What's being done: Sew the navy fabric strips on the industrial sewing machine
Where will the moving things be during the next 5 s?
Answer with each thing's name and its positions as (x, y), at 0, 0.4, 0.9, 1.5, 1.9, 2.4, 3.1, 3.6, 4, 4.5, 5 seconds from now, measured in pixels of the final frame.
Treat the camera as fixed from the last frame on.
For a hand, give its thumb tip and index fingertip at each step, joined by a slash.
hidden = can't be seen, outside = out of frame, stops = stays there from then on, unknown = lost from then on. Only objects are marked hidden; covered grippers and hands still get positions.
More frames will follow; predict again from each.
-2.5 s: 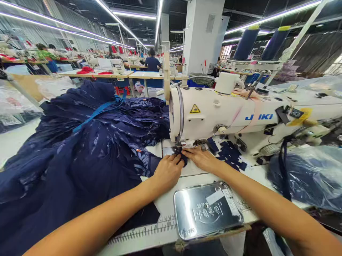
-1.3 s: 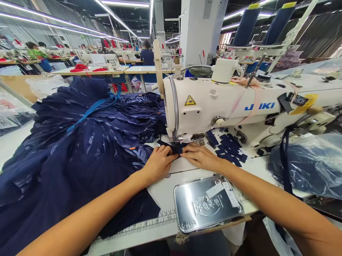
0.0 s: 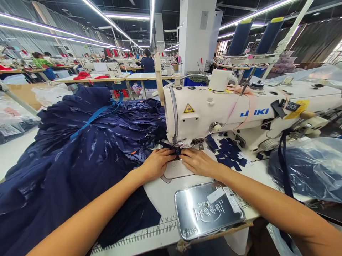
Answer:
navy fabric panel: (175, 151) (174, 150) (170, 148) (171, 147) (171, 147) (159, 154) hidden hidden hidden hidden hidden
navy fabric panel: (143, 215) (143, 215) (143, 215) (143, 215) (143, 215) (143, 215) (142, 176) (161, 177) (181, 173) (174, 161) (181, 164)
small navy fabric tab: hidden hidden hidden hidden hidden hidden hidden hidden (217, 153) (196, 157) (193, 160)
left hand: (164, 162)/(177, 158) (164, 157)/(176, 153) (163, 156)/(173, 149) (164, 153)/(173, 147) (165, 150)/(172, 148) (148, 171)/(153, 167) (133, 142)/(141, 142) (153, 165)/(155, 169) (198, 174)/(181, 187) (185, 168)/(184, 172) (175, 178)/(184, 170)
right hand: (183, 162)/(180, 159) (184, 147)/(179, 148) (183, 150)/(180, 153) (185, 152)/(184, 154) (183, 151)/(184, 153) (186, 159)/(184, 160) (151, 155)/(148, 145) (211, 155)/(210, 158) (215, 157)/(219, 159) (197, 157)/(195, 156) (195, 159)/(195, 162)

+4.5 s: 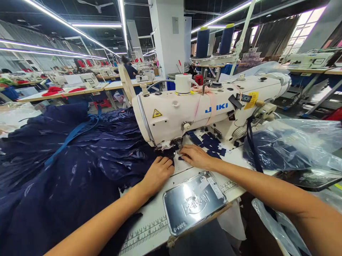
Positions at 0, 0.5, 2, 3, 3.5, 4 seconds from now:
navy fabric panel: (163, 165) (170, 166) (170, 167) (169, 162) (162, 158) (164, 157)
small navy fabric tab: (181, 157) (179, 160) (165, 158) (165, 156) hidden hidden
left hand: (170, 170)/(170, 174) (162, 181)/(171, 172) (161, 174)/(164, 176) (163, 167)/(167, 168) (153, 169)/(162, 167) (158, 169)/(166, 164)
right hand: (182, 157)/(180, 157) (180, 159)/(180, 162) (174, 161)/(165, 161) (174, 156)/(165, 155) (170, 162)/(167, 161) (172, 162)/(166, 165)

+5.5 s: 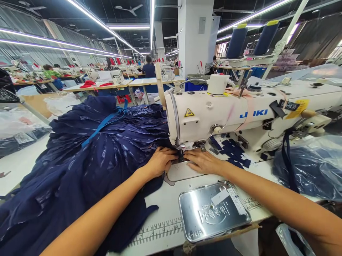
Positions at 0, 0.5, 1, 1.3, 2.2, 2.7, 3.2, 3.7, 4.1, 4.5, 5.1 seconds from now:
navy fabric panel: (177, 154) (175, 150) (174, 150) (174, 149) (167, 156) hidden hidden hidden hidden hidden hidden
navy fabric panel: (143, 213) (143, 213) (143, 213) (143, 213) (146, 207) (178, 200) (179, 202) (183, 170) stops
small navy fabric tab: hidden hidden hidden hidden hidden (224, 148) (205, 158) (199, 161) (195, 159) (187, 162) (184, 164)
left hand: (169, 160)/(179, 159) (171, 160)/(172, 157) (169, 155)/(177, 150) (170, 153)/(178, 149) (141, 188)/(148, 186) (160, 193)/(171, 192) (164, 188)/(173, 186) (184, 172)/(183, 179) (179, 177)/(186, 173) (181, 179)/(186, 176) (178, 179)/(182, 176)
right hand: (188, 164)/(183, 158) (187, 151)/(185, 152) (188, 154)/(188, 156) (188, 153)/(188, 156) (190, 154)/(187, 156) (225, 151)/(224, 153) (211, 156)/(208, 160) (201, 163)/(201, 162) (197, 159)/(196, 162) (188, 161)/(187, 164) (190, 168)/(188, 169)

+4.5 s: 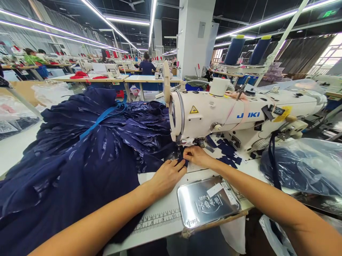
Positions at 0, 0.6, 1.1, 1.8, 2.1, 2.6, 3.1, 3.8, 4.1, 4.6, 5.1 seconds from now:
navy fabric panel: (182, 164) (180, 163) (180, 158) (179, 154) (178, 152) (176, 151) (177, 152) (176, 152) (177, 151) (176, 151) (172, 147)
small navy fabric tab: (184, 158) (182, 160) (181, 153) (180, 150) hidden hidden hidden hidden hidden hidden hidden
left hand: (179, 173)/(183, 171) (176, 174)/(179, 171) (180, 166)/(180, 168) (179, 162)/(181, 162) (180, 162)/(183, 159) (175, 159)/(178, 156) (175, 164)/(181, 159) (168, 162)/(179, 160) (167, 161)/(179, 160) (165, 155)/(177, 154) (168, 154)/(172, 151)
right hand: (185, 157)/(185, 160) (187, 164)/(185, 165) (189, 157)/(181, 155) (190, 154)/(181, 152) (190, 153)/(181, 151) (184, 158)/(181, 158) (187, 159)/(182, 160) (186, 161)/(181, 160) (185, 161)/(180, 159) (185, 157)/(181, 155) (185, 149)/(186, 153)

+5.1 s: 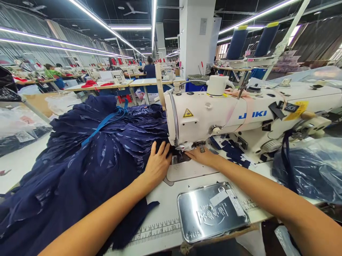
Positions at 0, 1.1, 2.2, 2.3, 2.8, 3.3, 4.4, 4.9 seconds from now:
bundle of navy fabric tied with blue strap: (94, 158) (94, 158) (82, 172) (85, 180) (91, 158) (95, 155) stops
navy fabric panel: hidden hidden (150, 228) (158, 230) (151, 185) (162, 184) (172, 163) (180, 165)
small navy fabric tab: hidden hidden hidden hidden hidden (224, 162) (196, 164) (197, 163)
left hand: (169, 159)/(172, 155) (169, 152)/(175, 150) (123, 212)/(125, 218) (138, 221)/(136, 233) (135, 170)/(149, 167) (150, 176)/(155, 172) (182, 167)/(184, 172) (176, 180)/(187, 171)
right hand: (186, 152)/(188, 156) (186, 154)/(185, 156) (142, 153)/(144, 147) (141, 146)/(143, 140) (144, 148)/(148, 137) (222, 172)/(217, 170) (196, 166)/(196, 165) (196, 164)/(196, 167)

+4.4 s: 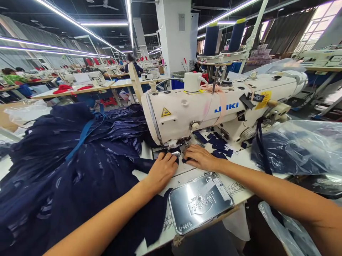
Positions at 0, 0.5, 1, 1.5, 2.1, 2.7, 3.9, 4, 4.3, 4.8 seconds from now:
navy fabric panel: (160, 164) (169, 165) (170, 165) (171, 164) (171, 164) (172, 163) (169, 158) (167, 158) (164, 155) (164, 155)
small navy fabric tab: (184, 161) (185, 160) (181, 162) (174, 157) (172, 158) (171, 156) hidden hidden hidden hidden
left hand: (171, 166)/(173, 171) (166, 180)/(176, 170) (165, 178)/(176, 170) (166, 178)/(175, 171) (167, 178)/(174, 172) (169, 171)/(173, 169) (165, 168)/(171, 165) (160, 168)/(167, 167) (163, 166)/(168, 161) (161, 170)/(170, 162)
right hand: (185, 162)/(185, 162) (184, 161)/(185, 164) (183, 161)/(184, 165) (177, 158)/(177, 161) (175, 160)/(174, 163) (179, 159)/(171, 158) (178, 157)/(171, 155) (175, 160)/(172, 159) (174, 161)/(170, 162) (175, 162)/(170, 163)

